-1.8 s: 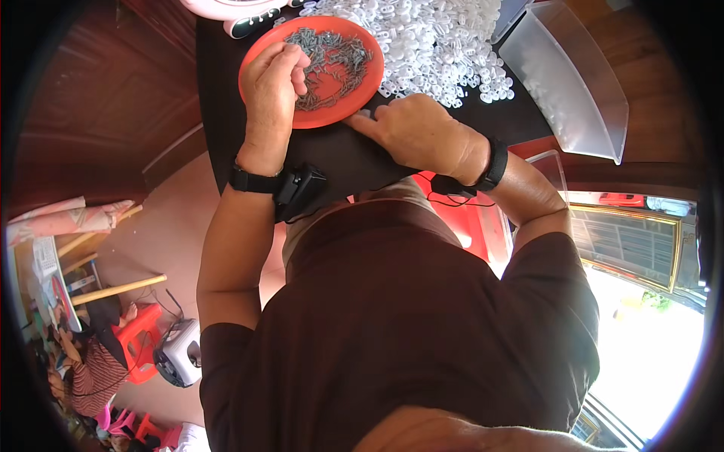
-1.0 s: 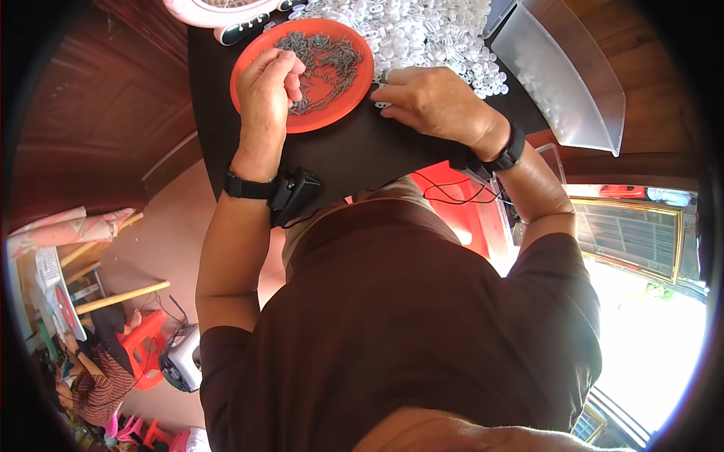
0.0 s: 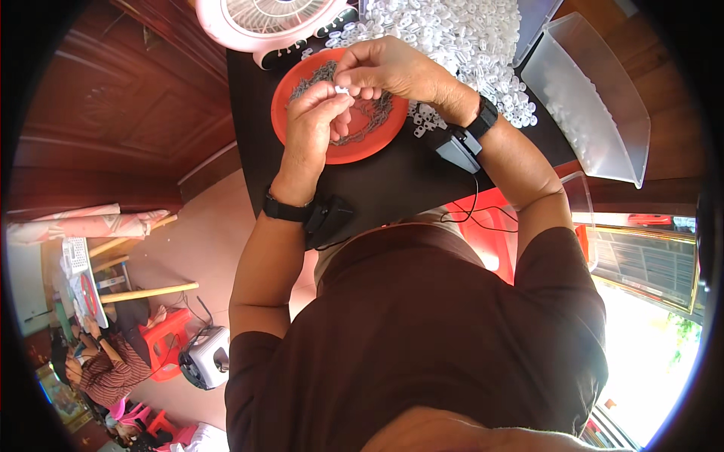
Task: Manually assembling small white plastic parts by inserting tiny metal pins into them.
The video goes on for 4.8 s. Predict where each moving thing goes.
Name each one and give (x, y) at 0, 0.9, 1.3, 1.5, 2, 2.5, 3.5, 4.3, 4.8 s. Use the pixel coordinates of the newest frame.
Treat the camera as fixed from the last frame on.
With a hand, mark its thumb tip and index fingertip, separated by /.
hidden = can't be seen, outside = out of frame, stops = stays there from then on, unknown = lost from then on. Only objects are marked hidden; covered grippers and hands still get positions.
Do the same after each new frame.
white plastic clip base: (342, 90) (302, 85) (310, 87) (312, 86) (330, 88) (333, 90) hidden (336, 94) (339, 93)
left hand: (346, 94)/(351, 99) (298, 85)/(314, 97) (306, 87)/(319, 99) (308, 86)/(321, 98) (334, 89)/(344, 100) (337, 91)/(345, 103) (340, 95)/(347, 111) (334, 94)/(341, 108) (338, 93)/(347, 108)
right hand: (340, 80)/(342, 86) (353, 116)/(355, 106) (351, 117)/(352, 106) (355, 110)/(355, 100) (342, 74)/(336, 75) (340, 81)/(341, 87) (342, 89)/(348, 90) (409, 77)/(404, 67) (402, 65)/(402, 61)

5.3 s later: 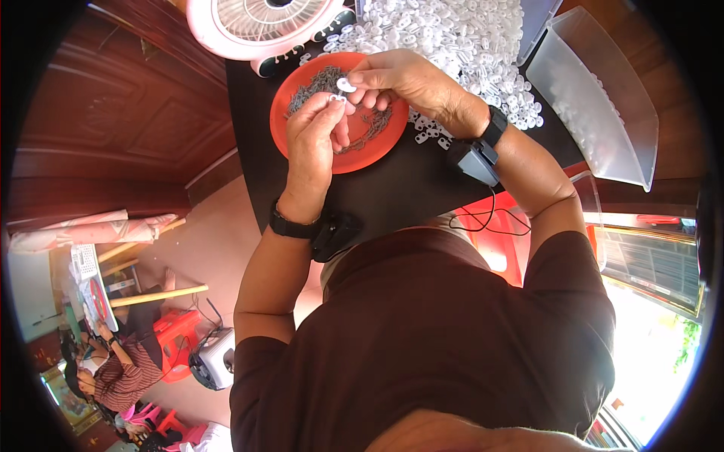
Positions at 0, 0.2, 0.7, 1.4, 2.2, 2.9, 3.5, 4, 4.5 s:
white plastic clip top: (345, 85) (344, 86) (342, 91) (347, 100) (344, 88) (343, 88) (338, 97) (336, 93) (338, 100)
left hand: (337, 98)/(350, 111) (335, 100)/(350, 112) (333, 100)/(347, 111) (321, 100)/(338, 112) (335, 104)/(344, 116) (336, 107)/(343, 118) (338, 107)/(347, 118) (332, 101)/(345, 109) (332, 98)/(345, 105)
right hand: (353, 73)/(351, 86) (351, 79)/(346, 88) (351, 82)/(345, 89) (345, 94)/(346, 93) (350, 83)/(347, 80) (349, 85)/(346, 81) (347, 96)/(342, 89) (346, 111)/(339, 90) (347, 116)/(337, 93)

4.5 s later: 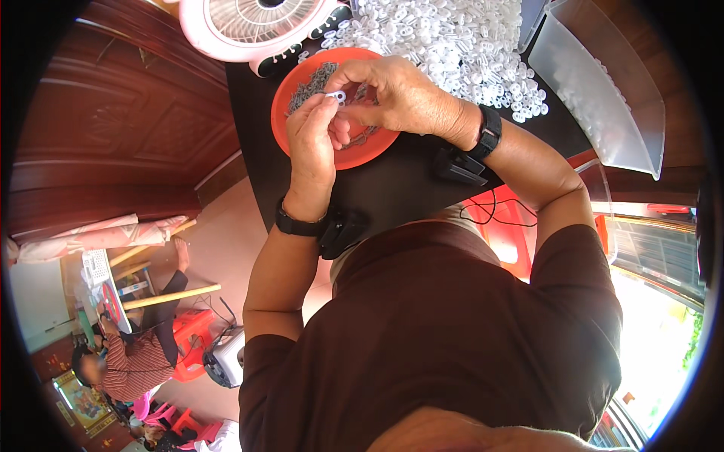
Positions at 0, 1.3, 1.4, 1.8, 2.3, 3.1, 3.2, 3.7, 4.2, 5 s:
white plastic clip top: (337, 96) hidden hidden hidden hidden (314, 98) (316, 99) (306, 98) (325, 96) (328, 101)
left hand: (331, 94)/(345, 100) (318, 102)/(332, 102) (318, 101)/(333, 106) (317, 101)/(328, 113) (302, 97)/(319, 110) (295, 93)/(315, 97) (295, 95)/(316, 97) (287, 100)/(305, 98) (311, 99)/(322, 102) (321, 107)/(326, 119)
right hand: (347, 112)/(335, 90) (336, 119)/(337, 103) (337, 117)/(341, 104) (331, 119)/(334, 109) (324, 111)/(328, 101) (316, 124)/(316, 104) (314, 125)/(309, 106) (325, 115)/(305, 104) (334, 113)/(322, 97) (337, 114)/(345, 121)

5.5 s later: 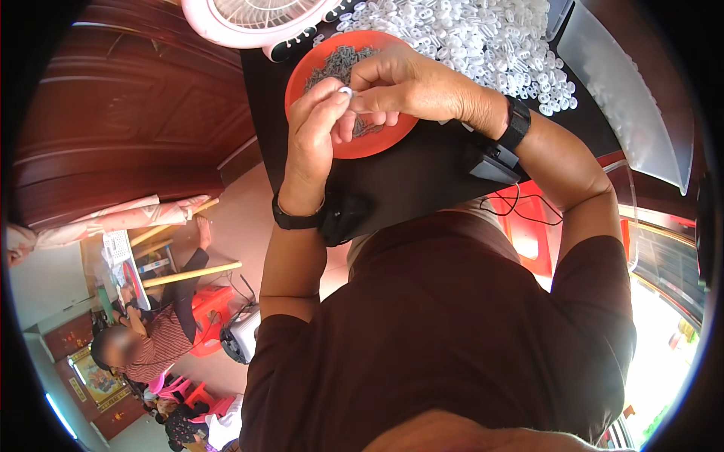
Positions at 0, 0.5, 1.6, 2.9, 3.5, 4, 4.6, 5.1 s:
white plastic clip top: (345, 90) (339, 81) (347, 95) (352, 98) (357, 100) (350, 93) (358, 100) (353, 92)
left hand: (340, 93)/(348, 111) (329, 84)/(347, 98) (334, 97)/(343, 114) (335, 94)/(354, 106) (334, 93)/(350, 117) (327, 87)/(354, 91) (331, 93)/(356, 105) (337, 88)/(356, 99)
right hand: (352, 100)/(365, 110) (347, 93)/(359, 108) (353, 118)/(341, 89) (356, 122)/(346, 100) (360, 123)/(347, 97) (353, 114)/(334, 82) (357, 120)/(347, 97) (355, 110)/(353, 87)

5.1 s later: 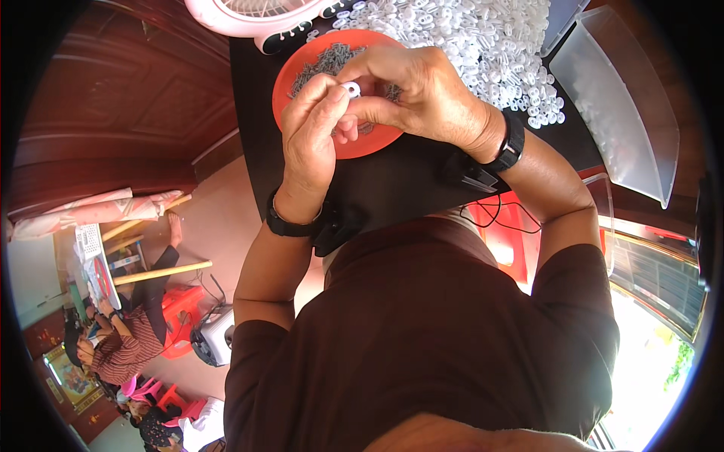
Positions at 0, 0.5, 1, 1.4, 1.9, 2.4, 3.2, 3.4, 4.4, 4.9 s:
white plastic clip top: (351, 89) (337, 86) (317, 76) (331, 79) (333, 79) (338, 80) (338, 80) (335, 78) (354, 93) (353, 89)
left hand: (335, 84)/(352, 98) (319, 81)/(340, 94) (298, 75)/(323, 83) (312, 78)/(330, 84) (318, 79)/(336, 87) (325, 81)/(339, 90) (325, 79)/(337, 95) (322, 79)/(336, 95) (334, 91)/(355, 98) (335, 84)/(353, 99)
right hand: (352, 108)/(352, 84) (342, 105)/(360, 113) (342, 102)/(347, 114) (347, 102)/(355, 112) (349, 96)/(354, 109) (347, 93)/(358, 107) (347, 91)/(361, 106) (343, 94)/(357, 103) (351, 110)/(354, 88) (351, 108)/(354, 85)

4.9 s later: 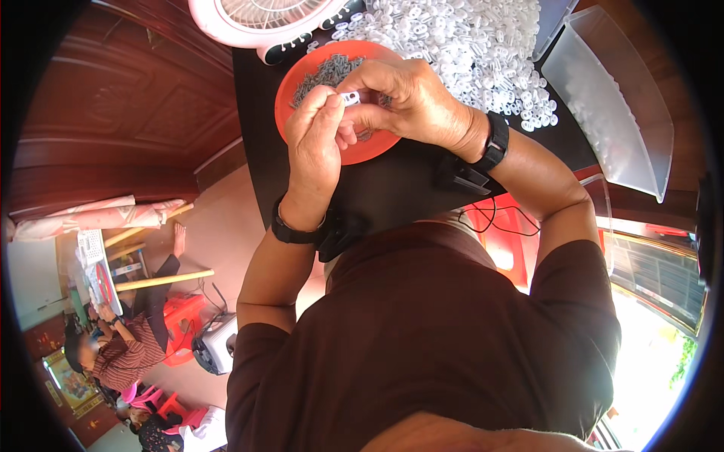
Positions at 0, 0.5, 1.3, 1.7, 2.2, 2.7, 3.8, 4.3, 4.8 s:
left hand: (334, 94)/(351, 108) (328, 92)/(345, 107) (327, 99)/(346, 108) (323, 93)/(341, 110) (330, 91)/(345, 105) (282, 92)/(296, 101) (261, 189)/(239, 176) (272, 191)/(248, 177) (273, 190)/(250, 172)
right hand: (348, 116)/(352, 94) (350, 117)/(345, 92) (346, 120)/(343, 101) (352, 118)/(338, 95) (355, 116)/(342, 92) outside (519, 71)/(521, 69) (518, 77)/(520, 72) (522, 86)/(520, 78)

